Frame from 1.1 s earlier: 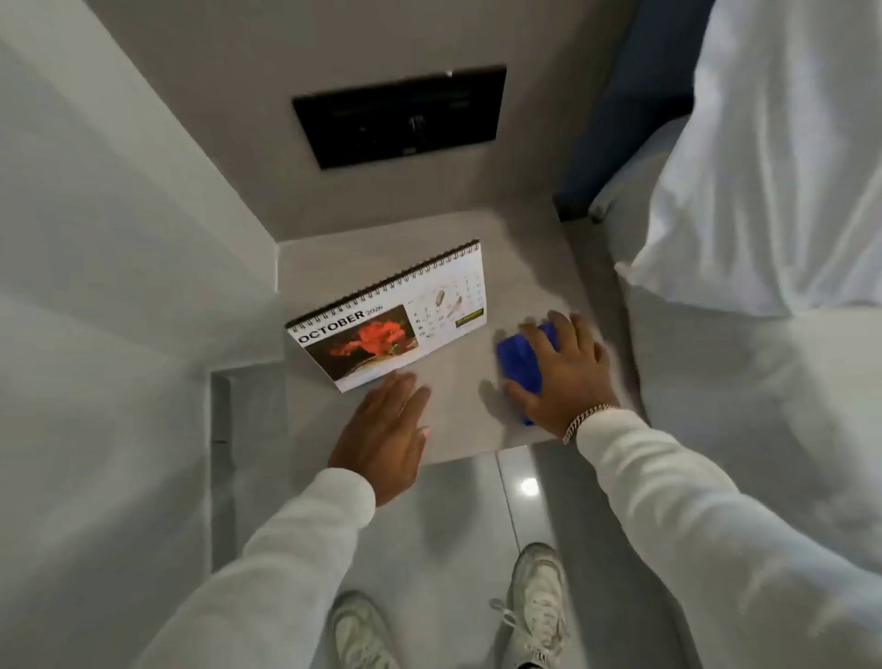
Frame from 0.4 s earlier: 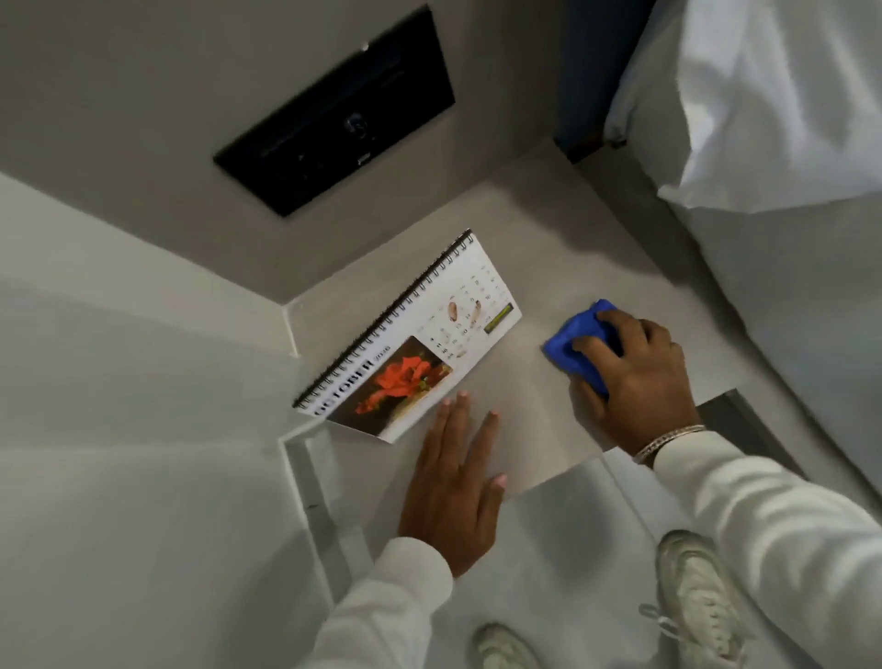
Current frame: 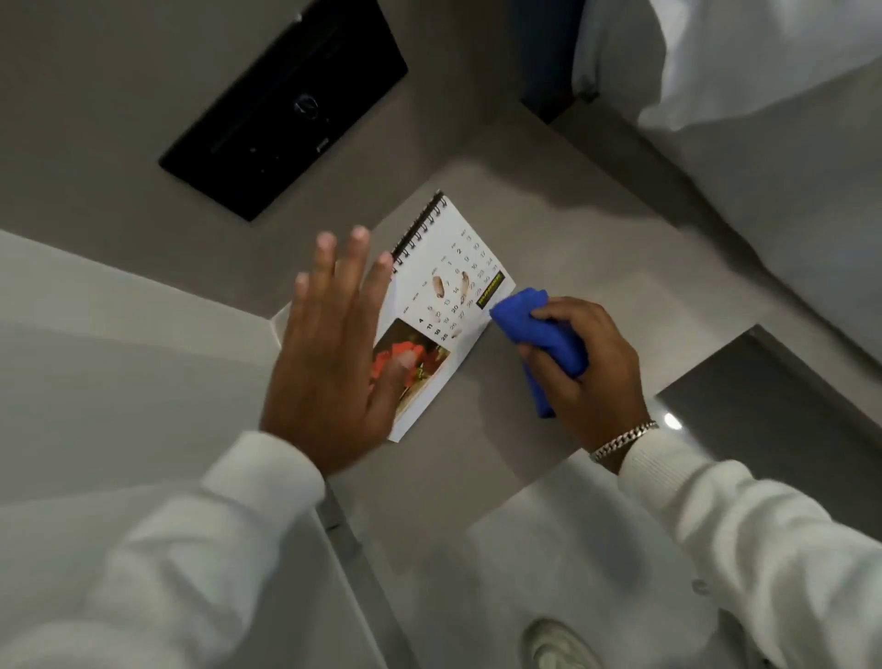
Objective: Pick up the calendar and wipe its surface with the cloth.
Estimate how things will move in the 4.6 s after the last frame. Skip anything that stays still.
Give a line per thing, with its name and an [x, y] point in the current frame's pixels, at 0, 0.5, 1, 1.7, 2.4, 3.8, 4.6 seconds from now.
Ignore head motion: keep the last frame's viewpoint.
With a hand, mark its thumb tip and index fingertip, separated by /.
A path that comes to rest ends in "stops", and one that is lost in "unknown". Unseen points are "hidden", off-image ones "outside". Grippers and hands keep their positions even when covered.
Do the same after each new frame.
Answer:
blue cloth: [539, 338] [478, 340] [468, 335] [481, 306] [486, 297] [444, 310] [434, 321]
left hand: [411, 346]/[376, 254] [417, 364]/[404, 236] [417, 364]/[403, 240] stops
right hand: [534, 348]/[539, 315] [474, 319]/[500, 287] [457, 325]/[483, 291] [470, 295]/[499, 261] [475, 293]/[505, 256] [427, 334]/[446, 284] [421, 347]/[435, 294]

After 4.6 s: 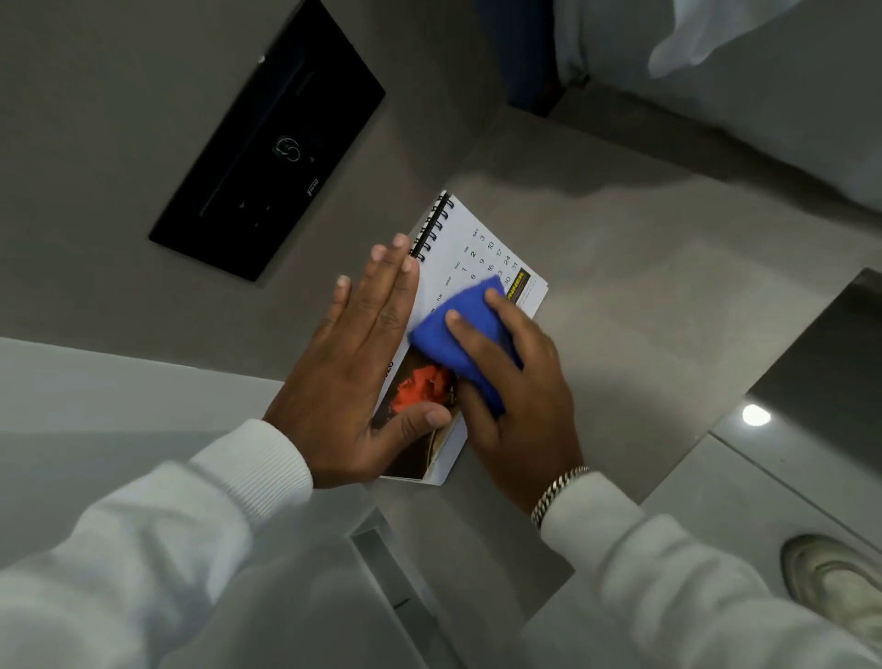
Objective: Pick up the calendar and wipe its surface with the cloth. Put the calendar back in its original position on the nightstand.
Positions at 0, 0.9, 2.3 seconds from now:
blue cloth: [463, 335] [581, 320] [664, 324]
spiral desk calendar with red flower: [437, 342] [423, 348] [390, 372]
left hand: [455, 397]/[414, 262] [459, 384]/[414, 267] [249, 460]/[300, 445]
right hand: [456, 377]/[460, 311] [614, 359]/[575, 301] [401, 183]/[424, 226]

